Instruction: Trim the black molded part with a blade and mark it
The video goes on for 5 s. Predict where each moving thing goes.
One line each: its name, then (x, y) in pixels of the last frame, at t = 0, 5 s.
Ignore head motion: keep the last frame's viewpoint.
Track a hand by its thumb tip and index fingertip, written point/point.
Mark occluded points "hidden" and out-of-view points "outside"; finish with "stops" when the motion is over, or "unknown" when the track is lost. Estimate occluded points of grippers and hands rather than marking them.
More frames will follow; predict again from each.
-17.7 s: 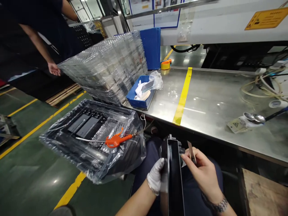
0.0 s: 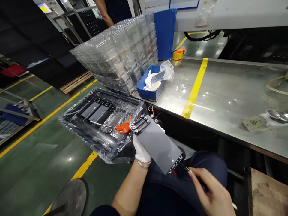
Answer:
slim metal utility knife: (193, 174) (195, 107)
right hand: (189, 178)/(188, 174) (182, 151)/(181, 152)

